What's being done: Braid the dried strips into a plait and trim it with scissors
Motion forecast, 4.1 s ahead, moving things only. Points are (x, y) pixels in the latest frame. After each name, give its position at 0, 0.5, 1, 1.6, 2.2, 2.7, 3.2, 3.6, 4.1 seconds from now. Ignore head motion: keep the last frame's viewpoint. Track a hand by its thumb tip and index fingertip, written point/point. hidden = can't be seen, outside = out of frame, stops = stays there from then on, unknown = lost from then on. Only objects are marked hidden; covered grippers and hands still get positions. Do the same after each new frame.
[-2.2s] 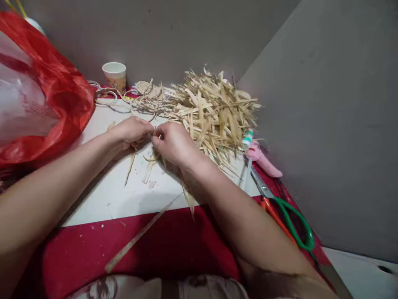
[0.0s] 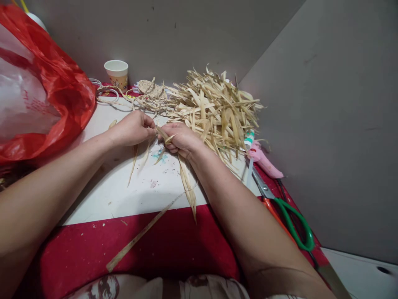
left hand: (156, 136)/(156, 138) (159, 139)/(158, 141) (160, 156)/(160, 158) (161, 135)/(159, 133) (156, 136)/(154, 137) (157, 136)/(149, 136) (156, 136)/(154, 138) (157, 133)/(151, 134) (154, 133)/(152, 134)
right hand: (158, 133)/(163, 136) (157, 131)/(166, 135) (161, 131)/(165, 133) (160, 132)/(162, 136) (156, 135)/(164, 139) (161, 136)/(163, 143) (158, 139)/(158, 146) (154, 145)/(153, 150) (158, 126)/(159, 132)

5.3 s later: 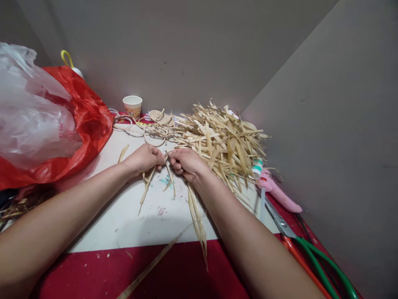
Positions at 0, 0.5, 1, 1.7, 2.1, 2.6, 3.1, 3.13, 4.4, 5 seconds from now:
single dried strip: hidden hidden hidden hidden hidden (201, 151) (209, 169) (208, 170) (197, 180) (188, 186)
right hand: (167, 155)/(173, 157) (168, 155)/(172, 160) (160, 141)/(157, 143) (148, 120)/(148, 120) (212, 122)/(212, 126) (198, 147)/(203, 149) (220, 150)/(224, 152) (223, 150)/(228, 152) (215, 144)/(216, 146) (188, 175)/(187, 179)

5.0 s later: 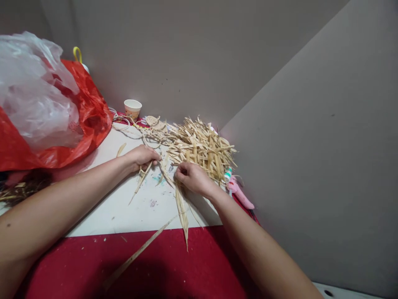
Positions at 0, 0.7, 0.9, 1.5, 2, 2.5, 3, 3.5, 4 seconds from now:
single dried strip: (178, 183) (177, 191) (177, 192) (180, 203) (181, 200) (175, 190) (174, 185) stops
right hand: (178, 174)/(177, 178) (168, 175)/(167, 177) (167, 177)/(166, 178) (169, 192)/(169, 190) (182, 174)/(184, 175) (164, 156)/(167, 159) (163, 158)/(165, 162) (163, 162)/(167, 165) (165, 160)/(168, 163)

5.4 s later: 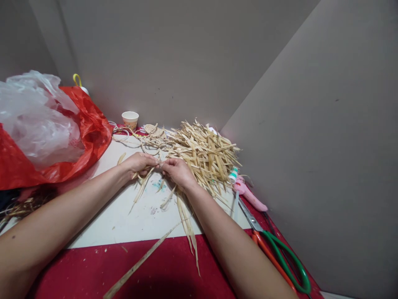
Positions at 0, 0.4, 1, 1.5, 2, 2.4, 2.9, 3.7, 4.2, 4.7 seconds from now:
left hand: (160, 165)/(159, 165) (161, 167)/(160, 162) (159, 168)/(159, 163) (158, 166)/(160, 165) (158, 164)/(160, 165) (154, 165)/(154, 169) (155, 172)/(156, 173) (163, 167)/(160, 166) stops

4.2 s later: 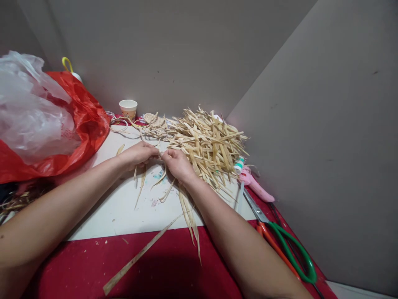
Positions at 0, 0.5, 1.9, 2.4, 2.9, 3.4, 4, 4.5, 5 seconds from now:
left hand: (160, 156)/(153, 157) (160, 156)/(157, 157) (160, 158)/(155, 158) (160, 159)/(158, 162) (156, 159)/(154, 165) (158, 168)/(161, 166) (161, 157)/(157, 159) (161, 161)/(162, 160) (161, 161)/(154, 161)
right hand: (161, 154)/(162, 161) (162, 155)/(160, 161) (169, 149)/(168, 156) (159, 157)/(163, 163) (160, 159)/(163, 163) (161, 159)/(168, 161) (161, 157)/(167, 162) (161, 160)/(170, 162) (160, 162)/(166, 165)

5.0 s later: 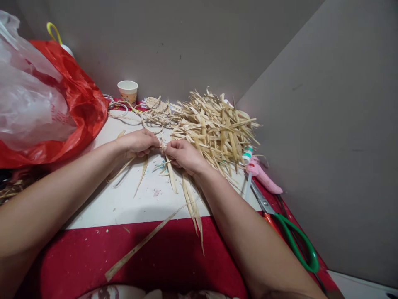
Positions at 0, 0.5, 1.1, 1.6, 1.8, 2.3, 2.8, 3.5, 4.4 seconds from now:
left hand: (163, 149)/(156, 149) (166, 150)/(155, 150) (161, 149)/(156, 150) (163, 146)/(159, 146) (163, 146)/(162, 147) (165, 149)/(163, 150) (162, 149)/(160, 152) (166, 164)/(169, 162) (167, 151)/(165, 149)
right hand: (163, 150)/(169, 154) (164, 149)/(167, 156) (163, 154)/(161, 161) (162, 153)/(162, 161) (172, 139)/(172, 145) (165, 147)/(165, 153) (165, 150)/(169, 154) (168, 146)/(176, 151) (165, 149)/(170, 152)

